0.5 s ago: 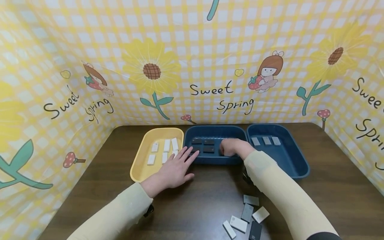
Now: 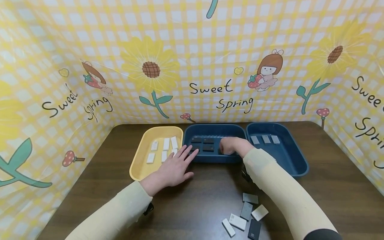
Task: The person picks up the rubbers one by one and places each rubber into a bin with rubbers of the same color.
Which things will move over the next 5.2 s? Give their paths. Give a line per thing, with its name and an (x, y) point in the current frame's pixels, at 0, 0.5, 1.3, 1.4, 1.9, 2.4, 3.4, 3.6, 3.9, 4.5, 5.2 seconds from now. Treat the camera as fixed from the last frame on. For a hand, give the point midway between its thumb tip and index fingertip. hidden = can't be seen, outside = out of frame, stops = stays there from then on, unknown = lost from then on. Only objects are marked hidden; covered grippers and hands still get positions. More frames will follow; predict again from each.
gray rubber: (250, 198) (250, 198) (250, 198) (250, 198) (249, 198) (249, 198) (262, 151) (263, 149) (261, 151) stops
right hand: (219, 152) (219, 148) (235, 164) (236, 173) (241, 197) (240, 198) (254, 153) (255, 149) (253, 151) (251, 153) (256, 149)

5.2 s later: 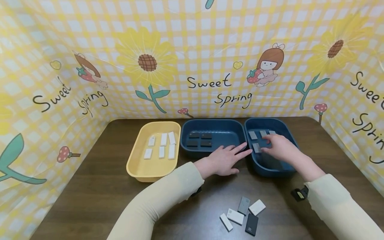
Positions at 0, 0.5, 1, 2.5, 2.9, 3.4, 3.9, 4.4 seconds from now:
gray rubber: (244, 205) (244, 205) (243, 205) (246, 202) (264, 172) (272, 152) (270, 151) (269, 149)
right hand: (254, 145) (249, 179) (233, 206) (237, 203) (254, 172) (262, 152) stops

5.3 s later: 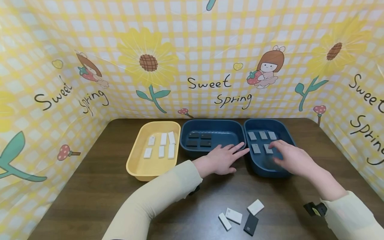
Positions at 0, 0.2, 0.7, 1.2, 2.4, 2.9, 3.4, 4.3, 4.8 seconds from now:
white rubber: (256, 207) (256, 207) (256, 207) (256, 207) (249, 196) (227, 176) (194, 158) (148, 167) (146, 170)
left hand: (236, 159) (228, 160) (191, 158) (185, 158) (185, 158) (156, 143) (130, 145) stops
right hand: (262, 154) (259, 161) (247, 180) (246, 205) (241, 198) (220, 177) (184, 159) (142, 168) (143, 169)

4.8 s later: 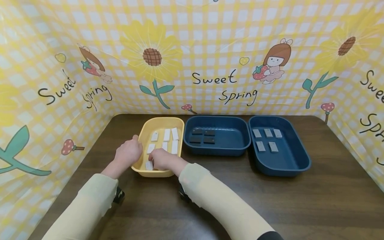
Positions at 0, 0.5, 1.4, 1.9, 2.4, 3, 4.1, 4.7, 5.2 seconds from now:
narrow white rubber: (228, 219) (228, 219) (228, 219) (228, 219) (228, 219) (227, 218) (208, 161) (171, 151) (160, 158)
right hand: (146, 164) (145, 165) (170, 157) (203, 169) (214, 208) (218, 218) (201, 164) (165, 153) (155, 159)

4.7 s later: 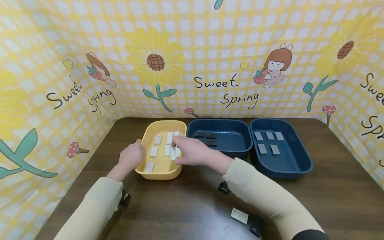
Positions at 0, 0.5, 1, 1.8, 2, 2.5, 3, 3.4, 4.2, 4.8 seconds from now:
narrow white rubber: (173, 153) (162, 161) (161, 165) stops
right hand: (168, 155) (157, 162) (157, 166) (158, 166) (158, 166) (156, 154) (187, 160) (218, 194) (229, 217) (229, 219)

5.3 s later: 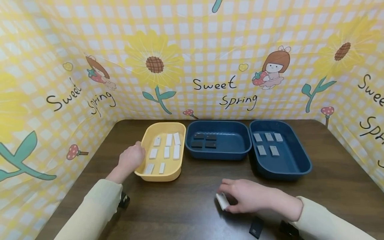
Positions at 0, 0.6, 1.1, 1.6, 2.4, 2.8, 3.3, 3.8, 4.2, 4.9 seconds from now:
white rubber: (223, 201) (190, 168) (168, 155) (167, 162) (171, 167) stops
right hand: (213, 200) (181, 167) (159, 154) (159, 164) (166, 164) (165, 163) (170, 153) (216, 173) (239, 214) (246, 225)

